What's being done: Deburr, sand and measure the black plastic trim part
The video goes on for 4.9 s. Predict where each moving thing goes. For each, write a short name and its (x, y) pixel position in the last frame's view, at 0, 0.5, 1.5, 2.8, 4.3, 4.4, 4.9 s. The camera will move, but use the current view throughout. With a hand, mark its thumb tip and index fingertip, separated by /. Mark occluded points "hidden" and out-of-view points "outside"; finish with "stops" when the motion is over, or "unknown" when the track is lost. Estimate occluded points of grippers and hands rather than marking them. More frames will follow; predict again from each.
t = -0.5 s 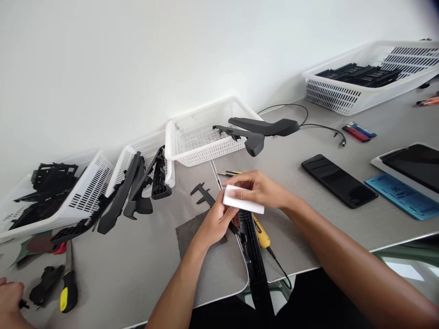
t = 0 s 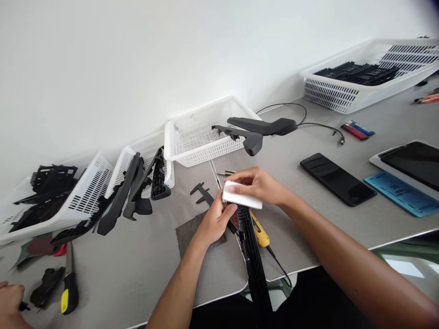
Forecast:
long black plastic trim part: (251, 252) (249, 251) (247, 248) (245, 254) (236, 257) (237, 252) (238, 251)
white and pale green sanding sponge: (242, 196) (241, 190) (234, 186) (231, 198) (234, 212) (232, 205) (231, 204)
left hand: (237, 201)/(235, 195) (237, 201)/(236, 195) (233, 199)/(230, 193) (214, 189)/(220, 192) (205, 188)/(212, 200) stops
right hand: (228, 187)/(222, 183) (228, 188)/(223, 183) (226, 198)/(225, 192) (224, 206)/(226, 193) (217, 199)/(225, 202) (218, 197)/(224, 200) (219, 194)/(226, 198)

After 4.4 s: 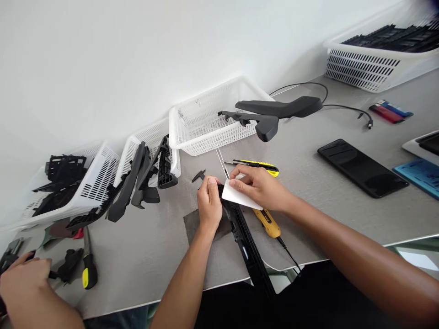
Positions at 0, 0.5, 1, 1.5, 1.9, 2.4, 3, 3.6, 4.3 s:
long black plastic trim part: (246, 242) (248, 241) (250, 242) (250, 242) (251, 241) (249, 238) (249, 237) (250, 237) (242, 234)
white and pale green sanding sponge: (241, 195) (240, 194) (247, 180) (230, 197) (237, 185) (239, 174) (247, 186) (245, 193) (245, 207)
left hand: (212, 177)/(220, 189) (211, 177)/(219, 189) (214, 177)/(220, 188) (205, 174)/(213, 185) (208, 173)/(213, 187) (207, 173)/(215, 184) (210, 176)/(219, 187) (206, 175)/(216, 186) (200, 175)/(211, 185)
right hand: (226, 186)/(233, 190) (227, 183)/(235, 188) (240, 161)/(246, 173) (230, 206)/(225, 202) (230, 194)/(226, 181) (235, 172)/(237, 183) (231, 184)/(238, 182) (229, 188)/(237, 183) (230, 206)/(238, 199)

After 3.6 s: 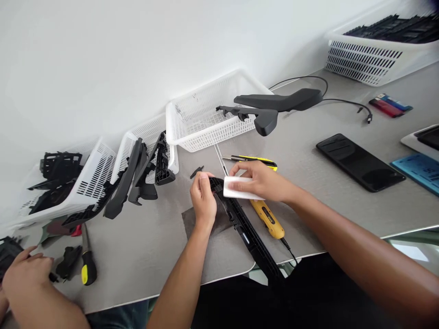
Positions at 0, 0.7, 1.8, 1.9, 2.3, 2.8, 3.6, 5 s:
long black plastic trim part: (248, 232) (240, 229) (233, 235) (231, 236) (234, 235) (233, 231) (228, 228) (235, 234)
white and pale green sanding sponge: (242, 188) (242, 202) (245, 189) (248, 194) (241, 207) (240, 214) (239, 219) (238, 209)
left hand: (204, 171)/(213, 182) (198, 170)/(209, 180) (212, 175)/(222, 189) (213, 176)/(223, 190) (196, 172)/(210, 184) (187, 171)/(201, 180) (178, 171)/(193, 178) (192, 170)/(205, 181)
right hand: (227, 183)/(235, 179) (228, 201)/(235, 195) (230, 194)/(239, 187) (231, 196)/(240, 188) (230, 209)/(237, 203) (229, 218)/(236, 211) (228, 223)/(238, 211) (225, 214)/(237, 204)

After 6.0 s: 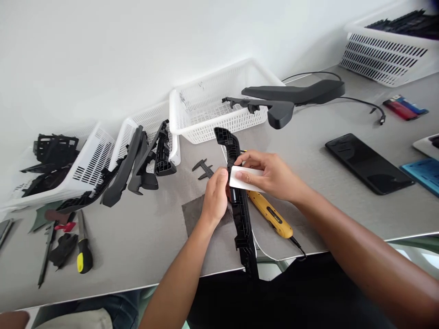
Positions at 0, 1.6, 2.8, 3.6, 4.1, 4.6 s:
long black plastic trim part: (239, 207) hidden (232, 202) (233, 206) stops
white and pale green sanding sponge: (247, 179) (248, 181) (252, 167) (257, 160) (265, 158) (258, 169)
right hand: (235, 173)/(235, 168) (231, 180)/(239, 176) (239, 170)/(245, 168) (245, 154)/(252, 156) (252, 149)/(260, 151) (245, 164)/(250, 164)

